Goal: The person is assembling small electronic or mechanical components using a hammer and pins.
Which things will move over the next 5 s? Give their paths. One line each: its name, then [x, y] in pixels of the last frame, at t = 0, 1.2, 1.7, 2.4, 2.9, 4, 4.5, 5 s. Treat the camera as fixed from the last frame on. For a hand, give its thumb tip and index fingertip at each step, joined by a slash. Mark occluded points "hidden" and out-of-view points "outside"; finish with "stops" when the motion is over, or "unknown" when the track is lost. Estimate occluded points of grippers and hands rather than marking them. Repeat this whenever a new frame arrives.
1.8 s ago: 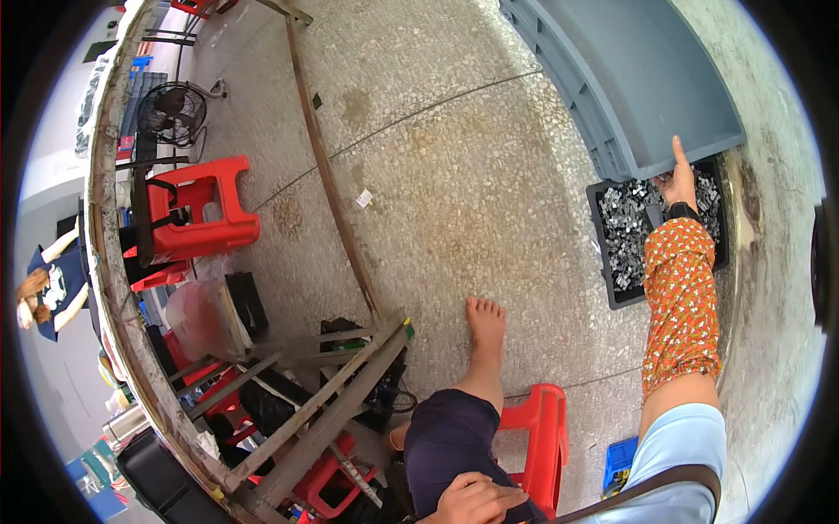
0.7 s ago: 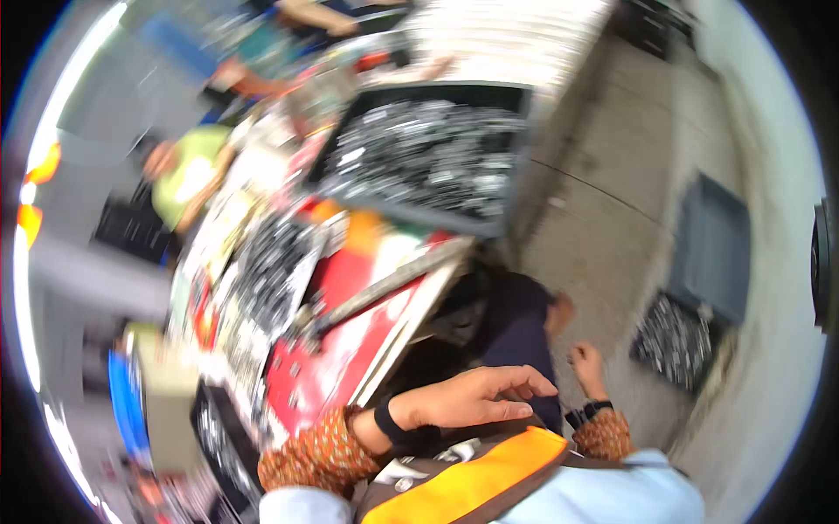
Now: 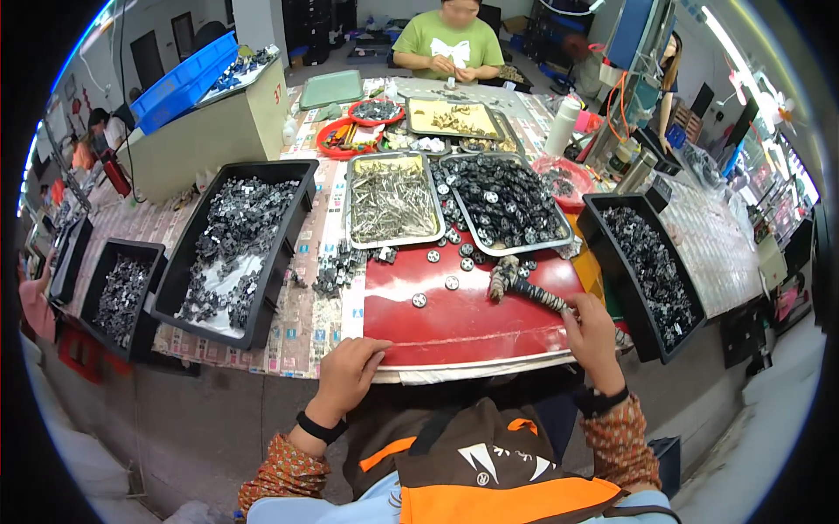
black bin of assembled parts: [642, 272] [642, 272] [642, 272] [630, 279] [636, 281] [700, 274] [700, 238] [700, 236]
hammer with wrapped handle: [544, 297] [541, 319] stops
left hand: [383, 354]/[387, 346] [379, 350]/[386, 342] [371, 351]/[375, 345] [369, 343]/[372, 338] [365, 343]/[371, 336] [351, 348]/[355, 344] stops
right hand: [569, 311]/[572, 300] [525, 240]/[519, 237] [680, 306]/[675, 308] [676, 330]/[672, 330] [680, 339]/[677, 336] [709, 305]/[705, 308] [680, 244]/[684, 239] [686, 261]/[691, 255]

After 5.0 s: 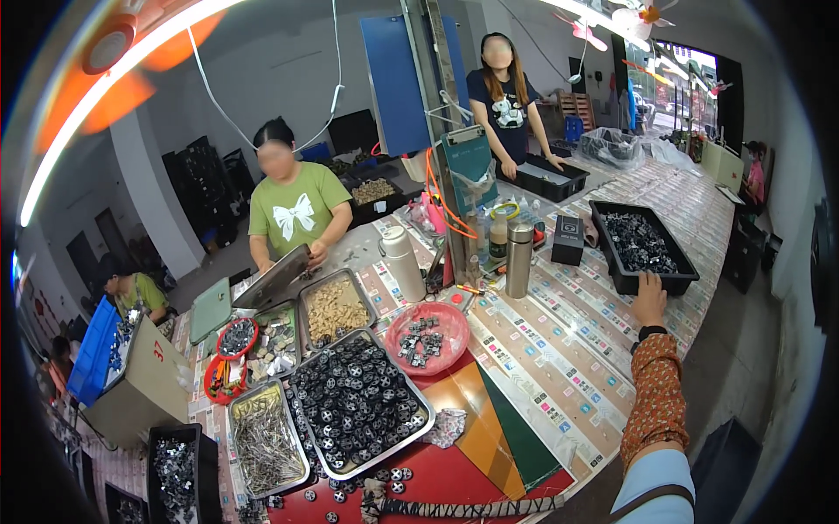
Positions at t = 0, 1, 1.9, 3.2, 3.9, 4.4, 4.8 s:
white and green notebook: hidden hidden hidden hidden hidden [486, 506] [538, 504]
left hand: outside outside outside [538, 486]/[543, 491] [508, 495]/[514, 500] [506, 520]/outside [538, 510]/[557, 508]
right hand: [638, 291]/[641, 279] [625, 436]/[633, 416] [583, 443]/[605, 415] outside outside [491, 497]/[496, 501] [537, 515]/[545, 512]

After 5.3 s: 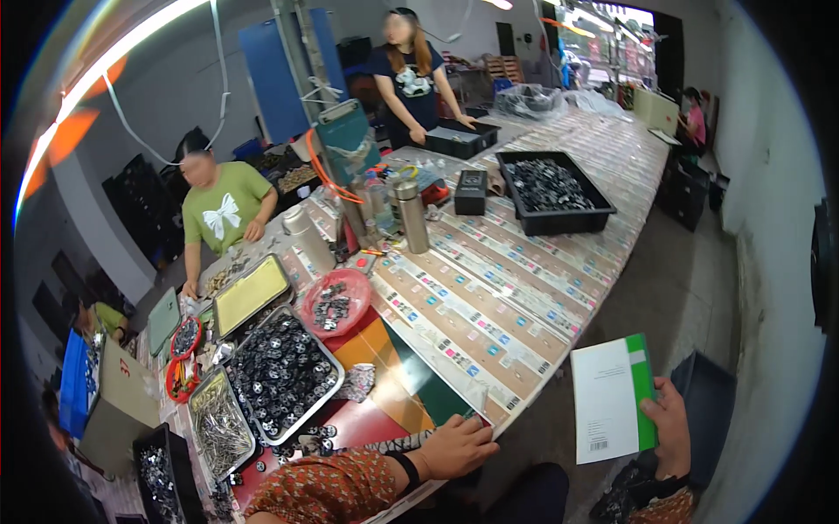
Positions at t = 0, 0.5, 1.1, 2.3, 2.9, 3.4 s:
white and green notebook: [612, 397] [482, 134] [450, 146] hidden hidden hidden
right hand: [642, 400]/[642, 383] [514, 140]/[517, 140] [547, 244]/[541, 241] [405, 473]/[404, 464] [406, 465]/[404, 460] [406, 463]/[405, 460]

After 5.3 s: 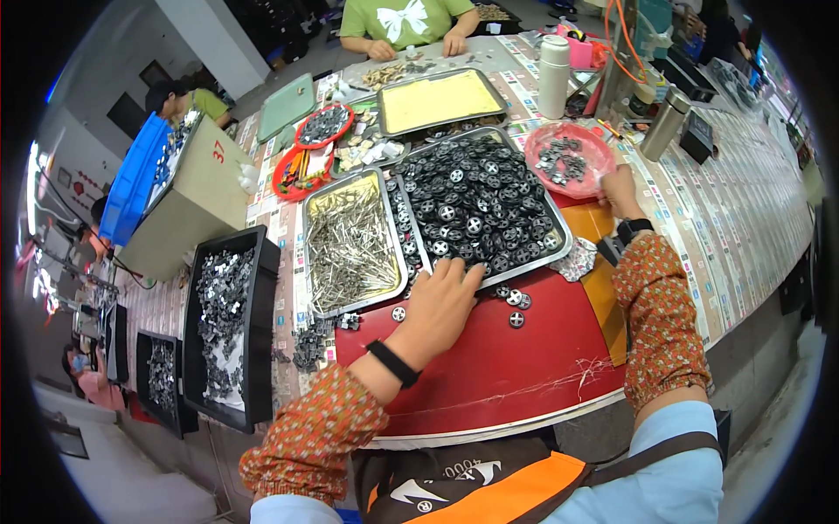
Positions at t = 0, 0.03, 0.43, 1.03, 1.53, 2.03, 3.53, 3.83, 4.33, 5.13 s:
pink round basket of parts: [569, 160] [575, 163] [620, 183] stops
metal tray of black wheels: [480, 207] [481, 208] [479, 203] [480, 179] [486, 187] [478, 200] [476, 206] stops
small patterned cloth: [575, 259] [575, 259] [575, 259] [575, 259] [575, 259] [575, 259] [540, 323] [560, 284] [561, 290] [561, 290]
bunch of loose toy wheels: hidden hidden hidden [489, 277] [472, 309] [403, 331] stops
left hand: [470, 299]/[480, 273] [472, 296]/[482, 268] [472, 280]/[491, 263] [480, 243]/[486, 227] [483, 253]/[493, 237] [484, 281]/[498, 265] [354, 419]/[358, 407] [365, 415]/[368, 403] [366, 419]/[370, 409] [327, 407]/[332, 396]
right hand: [609, 176]/[615, 167] [613, 179]/[617, 166] [664, 195]/[673, 181] [547, 286]/[539, 261] [451, 307]/[434, 285] [546, 325]/[528, 295] [562, 334]/[542, 318] [575, 301]/[562, 280] [447, 344]/[434, 338] [370, 272]/[371, 269]

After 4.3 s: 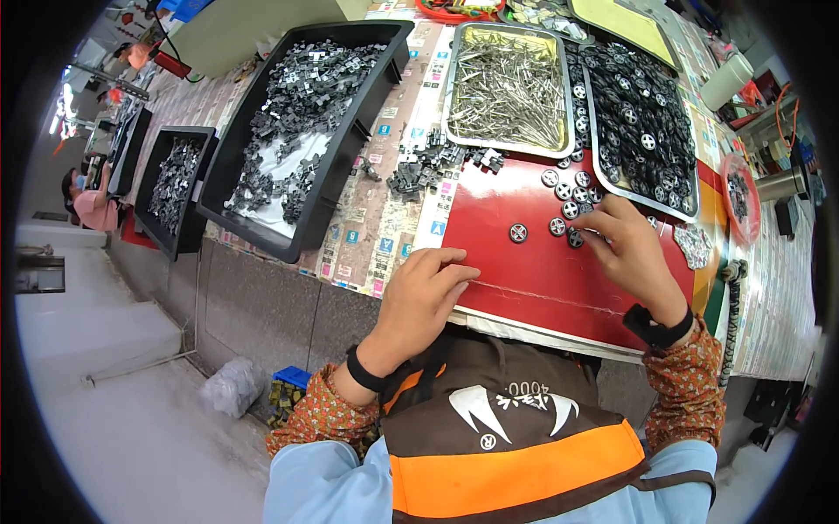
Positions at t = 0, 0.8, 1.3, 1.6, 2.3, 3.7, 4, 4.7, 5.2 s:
small gray toy chassis: hidden hidden hidden hidden [539, 241] [530, 243] [524, 265] [525, 279] [543, 294]
thin metal axle pin: hidden hidden [530, 124] [554, 137] hidden [562, 249] [544, 269] [530, 271] hidden
left hand: [462, 287]/[473, 275] [423, 256]/[435, 243] [482, 170]/[480, 154] [490, 173]/[492, 153] [515, 221]/[513, 210] [514, 237]/[534, 234] [513, 258]/[532, 254] [520, 281]/[530, 270] [535, 300]/[542, 287]
right hand: [590, 237]/[581, 224] [519, 125]/[520, 123] [537, 125]/[544, 127] [556, 139]/[561, 144] [574, 270]/[578, 264] [578, 265]/[577, 249] [565, 281]/[565, 273] [557, 303]/[557, 294] [551, 308]/[554, 317]

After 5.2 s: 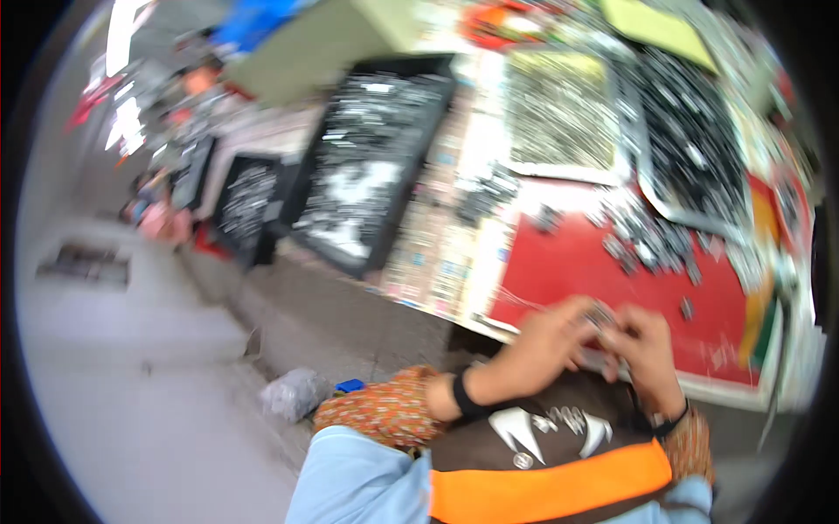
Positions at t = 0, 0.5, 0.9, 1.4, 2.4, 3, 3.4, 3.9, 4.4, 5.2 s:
small gray toy chassis: [599, 318] [594, 293] [598, 299] [596, 305] [569, 280] [588, 279] [603, 269] [601, 266] [608, 273] [612, 274]
thin metal axle pin: hidden hidden hidden [603, 302] [578, 275] hidden hidden hidden hidden hidden
black and silver toy wheel: hidden hidden hidden [636, 262] [637, 258] [606, 281] stops
left hand: [591, 324]/[600, 312] [591, 297]/[600, 288] [590, 306]/[601, 290] [590, 310]/[592, 295] [566, 287]/[567, 276] [586, 291]/[584, 275] [600, 278]/[597, 266] [594, 277]/[593, 263] [601, 282]/[600, 272] [606, 282]/[604, 272]
right hand: [605, 333]/[608, 342] [613, 313]/[620, 315] [604, 314]/[602, 322] [606, 317]/[604, 329] [639, 267]/[642, 254] [626, 304]/[629, 294] [625, 308]/[628, 302] [622, 307]/[628, 300] [623, 305]/[628, 298] [622, 245]/[622, 235]

